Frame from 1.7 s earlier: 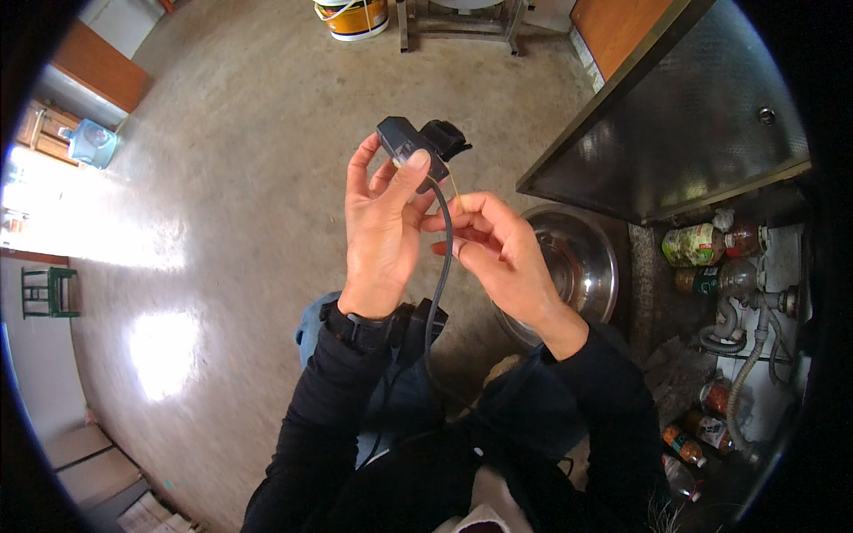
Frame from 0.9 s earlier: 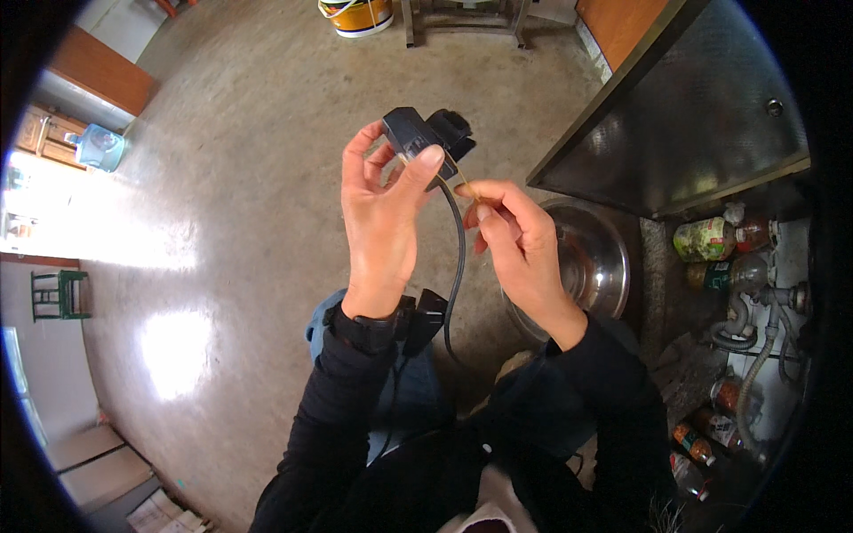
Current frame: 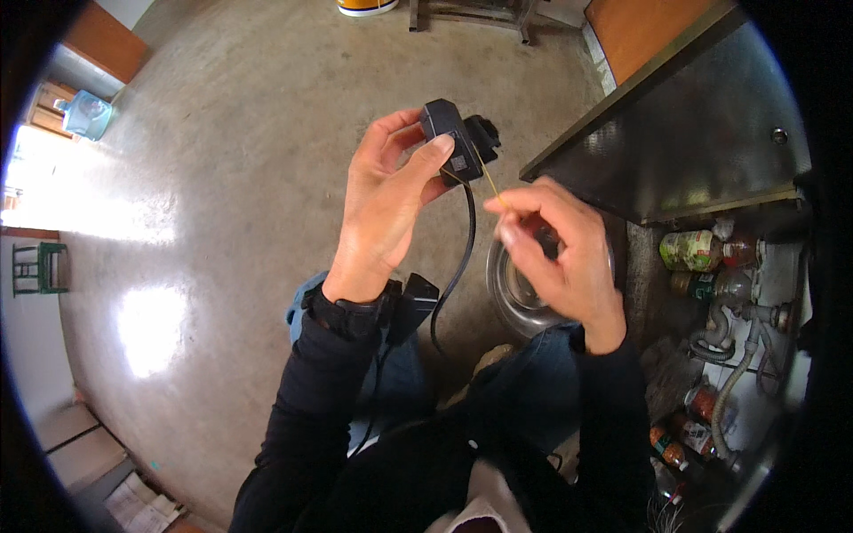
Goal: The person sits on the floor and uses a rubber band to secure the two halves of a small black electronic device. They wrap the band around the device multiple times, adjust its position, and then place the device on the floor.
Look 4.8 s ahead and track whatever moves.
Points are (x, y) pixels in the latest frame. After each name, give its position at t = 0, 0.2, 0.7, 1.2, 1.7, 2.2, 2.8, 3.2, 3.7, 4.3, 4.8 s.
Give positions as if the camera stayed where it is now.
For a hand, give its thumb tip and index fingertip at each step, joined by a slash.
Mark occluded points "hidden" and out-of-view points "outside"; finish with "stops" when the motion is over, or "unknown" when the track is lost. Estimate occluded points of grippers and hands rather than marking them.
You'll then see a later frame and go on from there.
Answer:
small black wired camera: (452, 140) (440, 135) (443, 138) (450, 141) (457, 142) (474, 166) (491, 183) (496, 171) (477, 225) (483, 270) (450, 242)
black mount with strap: (482, 137) (471, 127) (482, 133) (485, 135) (484, 137) (448, 169) (511, 190) (485, 205) (453, 223) (522, 276) (505, 261)
yellow rubber band: (486, 177) (483, 191) (492, 185) (493, 183) (484, 209) (490, 204) (502, 184) (510, 180) (492, 236) (485, 276) (457, 263)
left hand: (442, 138)/(431, 112) (428, 130)/(412, 109) (422, 133)/(414, 114) (435, 136)/(422, 115) (453, 144)/(427, 113) (476, 169)/(463, 127) (496, 187)/(494, 138) (494, 185)/(496, 132) (470, 248)/(482, 183) (459, 300)/(461, 179) (420, 257)/(437, 184)
right hand: (500, 234)/(491, 206) (480, 241)/(473, 239) (509, 208)/(492, 202) (507, 211)/(517, 212) (502, 235)/(497, 232) (514, 214)/(516, 209) (511, 146)/(515, 139) (536, 136)/(529, 133) (497, 194)/(503, 190) (492, 227)/(492, 227) (487, 187)/(468, 180)

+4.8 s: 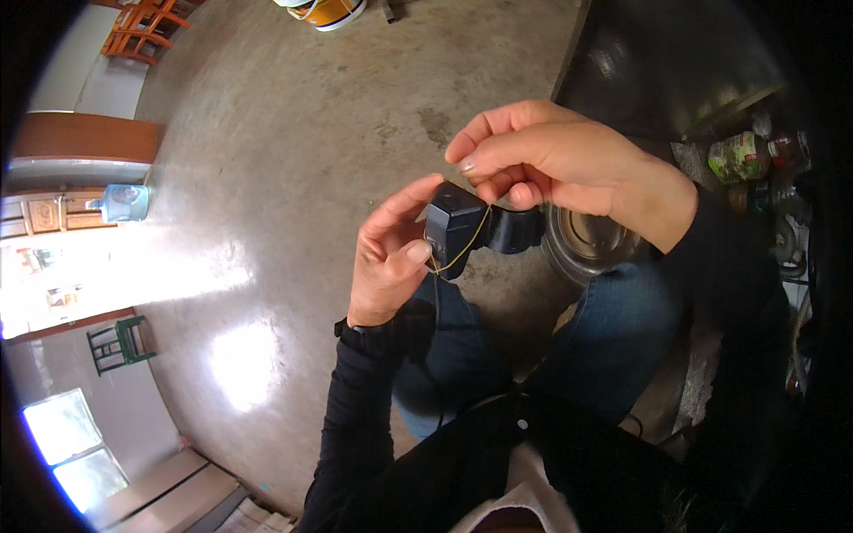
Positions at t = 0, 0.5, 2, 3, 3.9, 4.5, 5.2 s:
small black wired camera: (453, 227) (432, 200) (497, 131) (492, 140) (511, 110) (517, 107) (535, 116)
black mount with strap: (514, 229) (500, 203) (439, 155) (428, 160) (453, 152) (456, 150) (451, 158)
yellow rubber band: (464, 245) (441, 221) (493, 147) (492, 132) (506, 115) (515, 106) (535, 119)
left hand: (424, 250)/(428, 174) (405, 213)/(422, 160) (397, 149)/(410, 130) (393, 154)/(389, 132) (494, 192)/(441, 120) (503, 197)/(446, 119) (508, 213)/(429, 118)
right hand: (466, 163)/(453, 161) (474, 173)/(461, 167) (499, 164)/(478, 106) (511, 150)/(477, 118) (515, 145)/(501, 93) (518, 143)/(506, 87) (527, 165)/(518, 86)

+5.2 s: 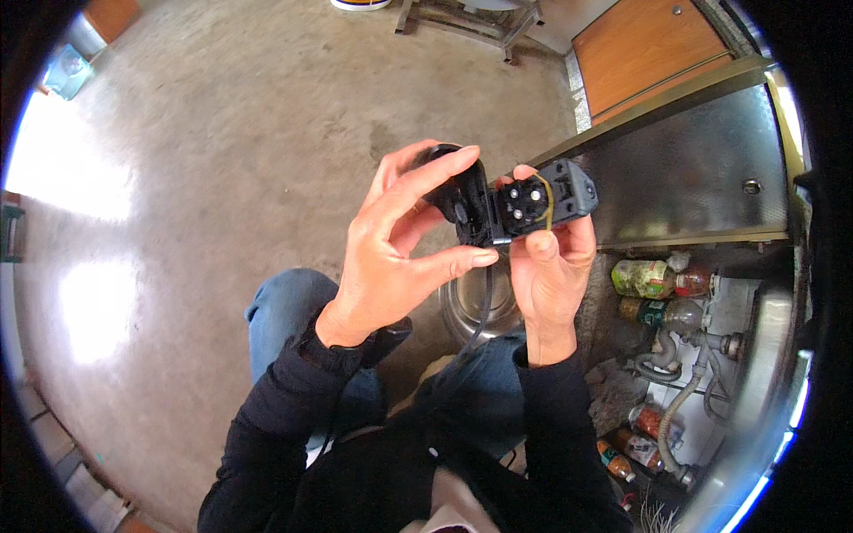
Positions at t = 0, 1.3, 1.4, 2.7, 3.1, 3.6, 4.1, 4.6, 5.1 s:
small black wired camera: (549, 197) (529, 197) (529, 200) (508, 197) (515, 204) (518, 188) (502, 191) (518, 200) (492, 201)
black mount with strap: (462, 196) (437, 190) (437, 190) (443, 168) (447, 185) (463, 195) (449, 186) (461, 187) (460, 215)
yellow rubber band: (548, 200) (540, 189) (540, 193) (498, 198) (506, 209) (533, 181) (513, 183) (502, 204) (477, 204)
left hand: (491, 266)/(461, 150) (458, 241)/(431, 125) (448, 237)/(434, 125) (443, 207)/(430, 190) (431, 188)/(445, 200) (470, 238)/(456, 215) (462, 225)/(448, 207) (465, 226)/(444, 221) (465, 228)/(452, 222)
right hand: (529, 234)/(543, 166) (533, 221)/(542, 150) (539, 219)/(539, 149) (497, 226)/(501, 161) (509, 235)/(515, 167) (552, 192)/(503, 157) (525, 199)/(496, 173) (512, 227)/(521, 169) (496, 214)/(500, 172)

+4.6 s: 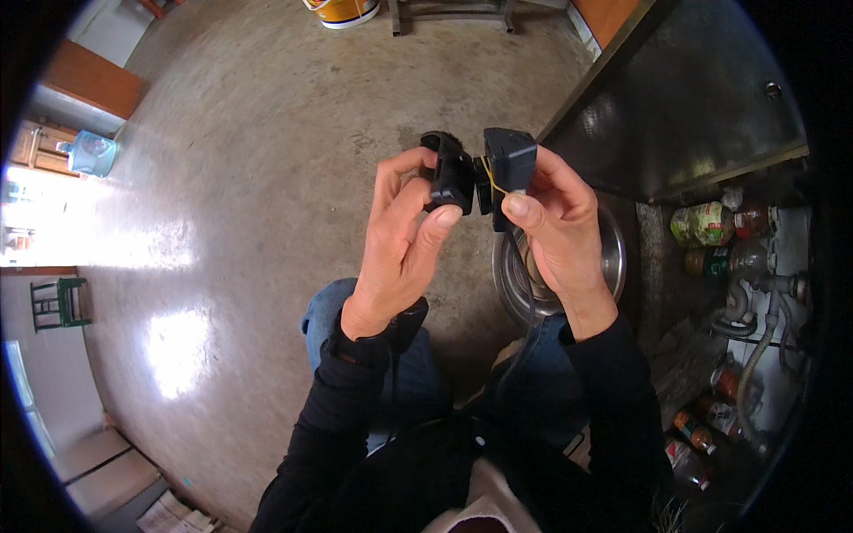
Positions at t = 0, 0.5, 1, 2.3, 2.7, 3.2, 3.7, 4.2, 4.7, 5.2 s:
small black wired camera: (509, 171) (487, 178) (487, 164) (485, 184) (496, 179) (485, 160) (450, 169) (482, 182) (492, 214) (496, 204)
black mount with strap: (450, 173) (459, 200) (468, 199) (450, 189) (466, 194) (444, 164) (474, 144) (457, 143) (470, 155) (468, 155)
yellow rubber band: (493, 179) (472, 185) (478, 168) (471, 182) (480, 176) (469, 181) (478, 193) (468, 207) (473, 204) (489, 193)
left hand: (460, 210)/(447, 209) (459, 212)/(460, 208) (481, 224)/(475, 218) (448, 191)/(456, 209) (466, 208)/(468, 221) (489, 218)/(438, 144) (461, 208)/(452, 157) (479, 221)/(454, 144) (461, 226)/(459, 156) (466, 225)/(469, 156)
right hand: (506, 200)/(507, 138) (489, 190)/(491, 147) (487, 174)/(488, 143) (482, 182)/(489, 162) (493, 175)/(496, 152) (486, 189)/(498, 146) (489, 198)/(488, 164) (509, 202)/(506, 169) (519, 226)/(523, 212) (502, 221)/(517, 207)

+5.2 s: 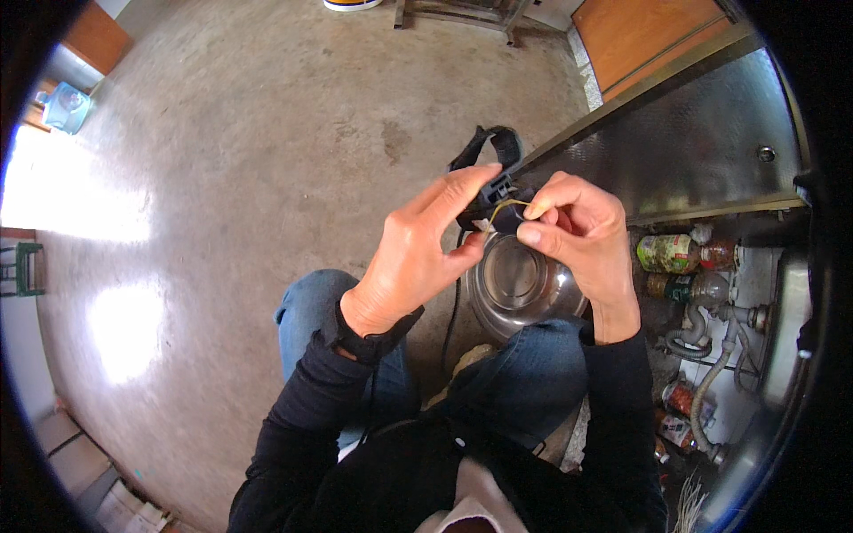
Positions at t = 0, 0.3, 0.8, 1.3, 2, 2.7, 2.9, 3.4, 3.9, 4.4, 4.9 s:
small black wired camera: (509, 216) (475, 173) (441, 159) (425, 151) (494, 221) (464, 188) (479, 202) (486, 203) (500, 229) (505, 261) (524, 295)
black mount with strap: (489, 164) (450, 167) (466, 125) (441, 119) (494, 166) (480, 149) (509, 170) (492, 164) (497, 173) (506, 208) (527, 238)
yellow rubber band: (508, 205) (500, 235) (499, 220) (470, 191) (525, 199) (510, 245) (522, 221) (576, 208) (583, 186) (538, 189) (564, 229)
left hand: (473, 232)/(492, 165) (480, 213)/(467, 154) (456, 190)/(450, 139) (438, 175)/(431, 140) (477, 234)/(492, 173) (477, 222)/(461, 155) (499, 234)/(483, 171) (490, 234)/(471, 163) (476, 234)/(492, 184) (485, 269)/(505, 220) (494, 297)/(529, 254)
right hand: (516, 234)/(533, 223) (504, 265)/(502, 257) (532, 195)/(511, 190) (506, 228)/(482, 201) (558, 235)/(529, 196) (564, 249)/(537, 240) (569, 228)/(536, 181) (569, 233)/(582, 152) (550, 200)/(575, 122) (527, 188)/(511, 145) (557, 217)/(515, 157)

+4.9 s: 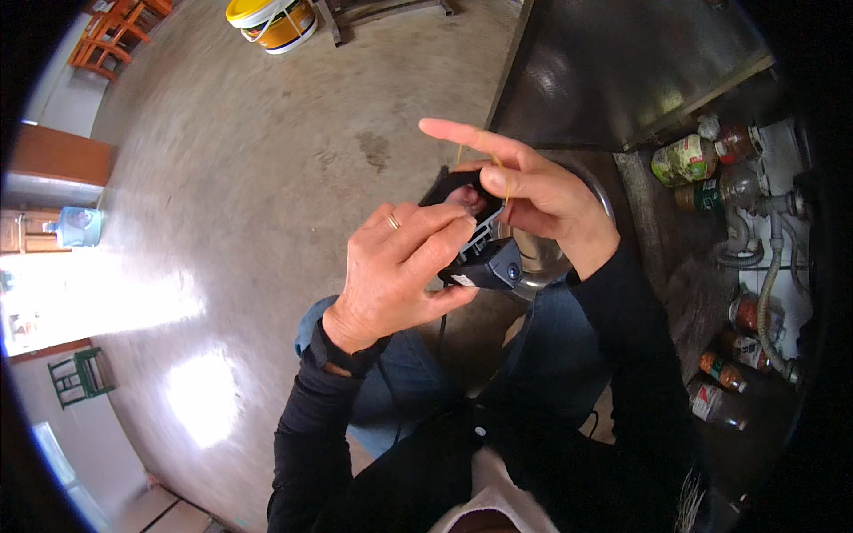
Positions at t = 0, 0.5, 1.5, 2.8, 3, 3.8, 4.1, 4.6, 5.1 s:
small black wired camera: (488, 268) (478, 258) (481, 330) (483, 293) (488, 297) (481, 271) (463, 248) (439, 240) (435, 286)
black mount with strap: (467, 209) (458, 198) (481, 264) (483, 218) (491, 234) (488, 203) (464, 185) (458, 187) (449, 245)
yellow rubber band: (504, 184) (500, 156) hidden (503, 157) (504, 174) (478, 129) (460, 125) (471, 137) (458, 224)
left hand: (465, 277)/(469, 225) (442, 260)/(447, 220) (480, 337)/(466, 286) (444, 273)/(454, 254) (442, 286)/(463, 256) (452, 254)/(462, 231) (443, 242)/(443, 209) (416, 250)/(437, 204) (420, 239)/(439, 241)
right hand: (480, 177)/(430, 133) (480, 175)/(445, 110) (415, 222)/(396, 199) (520, 130)/(450, 98) (491, 163)/(442, 151) (468, 166)/(447, 132) (451, 159)/(430, 122) (452, 151)/(446, 137) (445, 242)/(445, 229)

